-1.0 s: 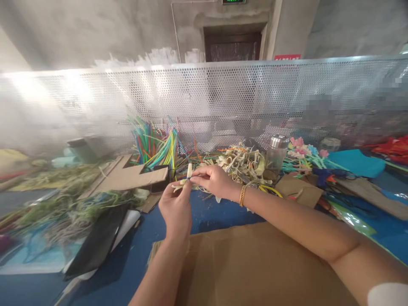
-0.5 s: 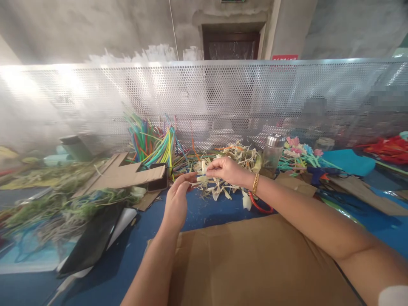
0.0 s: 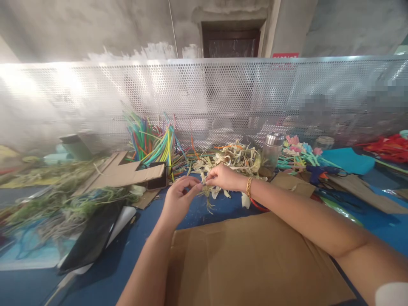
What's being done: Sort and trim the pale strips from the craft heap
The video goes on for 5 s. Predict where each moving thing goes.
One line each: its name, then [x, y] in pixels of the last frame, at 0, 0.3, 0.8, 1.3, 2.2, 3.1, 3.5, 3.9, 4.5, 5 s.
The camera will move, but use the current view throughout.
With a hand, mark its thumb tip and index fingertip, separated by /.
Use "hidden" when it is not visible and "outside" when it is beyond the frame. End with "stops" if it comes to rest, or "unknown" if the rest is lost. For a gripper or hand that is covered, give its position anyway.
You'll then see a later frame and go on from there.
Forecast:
knotted pale husk strip: [205, 185] [204, 191] [208, 198] [207, 197] [204, 195] [208, 192] [209, 190] [208, 194] [210, 194] [211, 197]
left hand: [202, 185]/[200, 191] [204, 186]/[205, 193] [206, 193]/[204, 194] [207, 193]/[204, 197] [205, 194]/[199, 195] [205, 193]/[206, 193] [204, 192]/[206, 192] [205, 192]/[208, 192] [207, 190]/[208, 196] [207, 195]/[208, 198]
right hand: [207, 184]/[208, 185] [206, 190]/[206, 192] [203, 187]/[204, 190] [208, 189]/[210, 192] [207, 195]/[208, 197] [211, 193]/[211, 194] [210, 191]/[211, 193] [210, 193]/[209, 195] [212, 189]/[210, 191] [213, 190]/[213, 190]

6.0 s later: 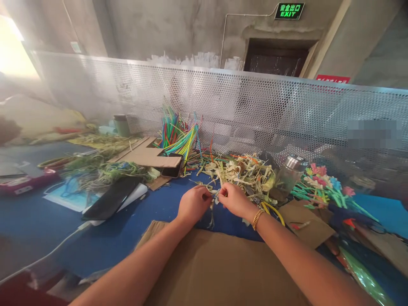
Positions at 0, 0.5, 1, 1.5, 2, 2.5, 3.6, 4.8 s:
left hand: [207, 199]/[210, 201] [208, 198]/[211, 199] [211, 197]/[206, 198] [218, 191]/[211, 194] [221, 198]/[216, 198] [218, 192]/[213, 193] [219, 196]/[217, 197] [214, 188]/[211, 188]
right hand: [221, 196]/[221, 198] [218, 196]/[220, 204] [229, 200]/[228, 207] [230, 201]/[227, 206] [215, 192]/[216, 195] [217, 196]/[216, 199] [220, 191]/[220, 196] [217, 188]/[220, 192]

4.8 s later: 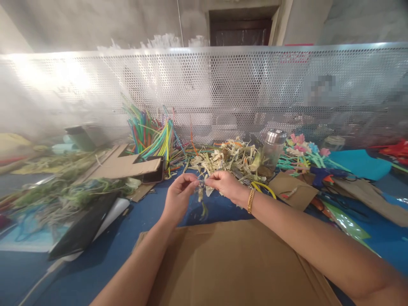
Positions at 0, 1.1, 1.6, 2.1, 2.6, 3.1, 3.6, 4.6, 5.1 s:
knotted pale husk strip: [201, 190] [202, 182] [204, 185] [194, 183] [195, 184] [200, 186] [206, 190] [188, 184] [190, 180]
red and yellow scissors: [258, 188] [258, 188] [258, 188] [258, 188] [258, 188] [258, 188] [258, 188] [254, 193] [305, 205]
left hand: [199, 182]/[196, 183] [185, 175]/[184, 171] [205, 186]/[205, 187] [195, 180]/[192, 183] [201, 186]/[197, 192] [201, 185]/[197, 191] [209, 191]/[206, 193] [193, 181]/[190, 186] [193, 182]/[191, 185]
right hand: [204, 182]/[207, 185] [199, 183]/[202, 179] [199, 188]/[211, 182] [213, 179]/[213, 174] [210, 167]/[207, 169] [207, 182]/[208, 181] [210, 185]/[214, 191] [265, 203]/[262, 196] [313, 210]/[302, 200]

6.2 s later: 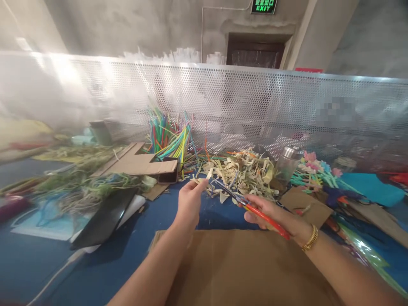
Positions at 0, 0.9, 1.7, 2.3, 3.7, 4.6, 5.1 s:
knotted pale husk strip: [207, 179] [214, 190] [214, 189] [213, 187] [207, 179] stops
red and yellow scissors: [247, 207] [248, 209] [250, 206] [254, 197] [246, 217] [257, 207] [254, 218]
left hand: [210, 180]/[209, 185] [222, 188]/[220, 192] [222, 189]/[219, 193] [217, 183]/[214, 186] [213, 180]/[209, 178] [214, 181]/[209, 183] [216, 181]/[210, 180]
right hand: [243, 216]/[241, 210] [239, 215]/[238, 209] [240, 215]/[238, 209] [244, 202]/[245, 192] [241, 209]/[229, 220] [252, 198]/[240, 203] [243, 210]/[231, 220]

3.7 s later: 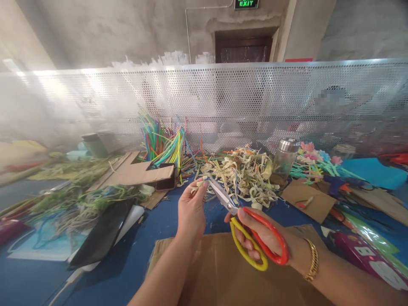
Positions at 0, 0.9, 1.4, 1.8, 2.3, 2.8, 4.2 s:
knotted pale husk strip: [202, 182] [204, 184] [204, 182] [203, 182] [204, 181] [205, 182] [219, 197]
red and yellow scissors: [241, 220] [252, 209] [249, 221] [246, 223] [246, 221] [246, 220] [266, 189]
left hand: [208, 183]/[204, 181] [210, 183]/[205, 186] [211, 184]/[206, 182] [208, 183]/[206, 181] [209, 184]/[206, 182] [211, 184]/[209, 186] [226, 192]/[223, 190]
right hand: [239, 210]/[228, 222] [248, 198]/[238, 203] [240, 211]/[230, 223] [238, 212]/[228, 226] [237, 215]/[232, 225] [231, 221]/[231, 222] [249, 189]/[254, 181]

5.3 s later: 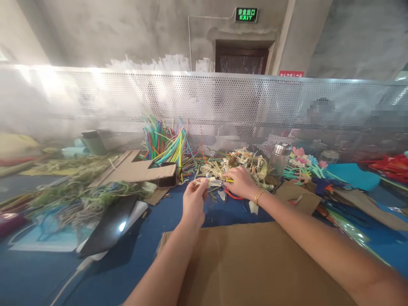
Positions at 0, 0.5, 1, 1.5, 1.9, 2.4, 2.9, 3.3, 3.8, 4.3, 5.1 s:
knotted pale husk strip: [205, 182] [223, 186] [224, 187] [220, 189] [221, 189] [221, 191] [219, 189] [220, 190] [219, 190] [220, 188] [221, 187]
red and yellow scissors: [228, 185] [240, 188] stops
left hand: [209, 179]/[204, 182] [223, 186]/[219, 187] [225, 191]/[221, 189] [222, 191]/[220, 193] [225, 189]/[219, 196] [225, 191]/[221, 198] [218, 184]/[218, 183] [212, 181]/[216, 183] [218, 187]/[213, 186] stops
right hand: [223, 184]/[221, 179] [226, 183]/[227, 187] [226, 189]/[228, 183] [222, 193]/[221, 196] [221, 190]/[222, 202] [222, 194]/[223, 205] [223, 195]/[223, 203] [225, 194]/[224, 198] [225, 193]/[224, 199] [225, 193]/[224, 195] [223, 195]/[221, 200]

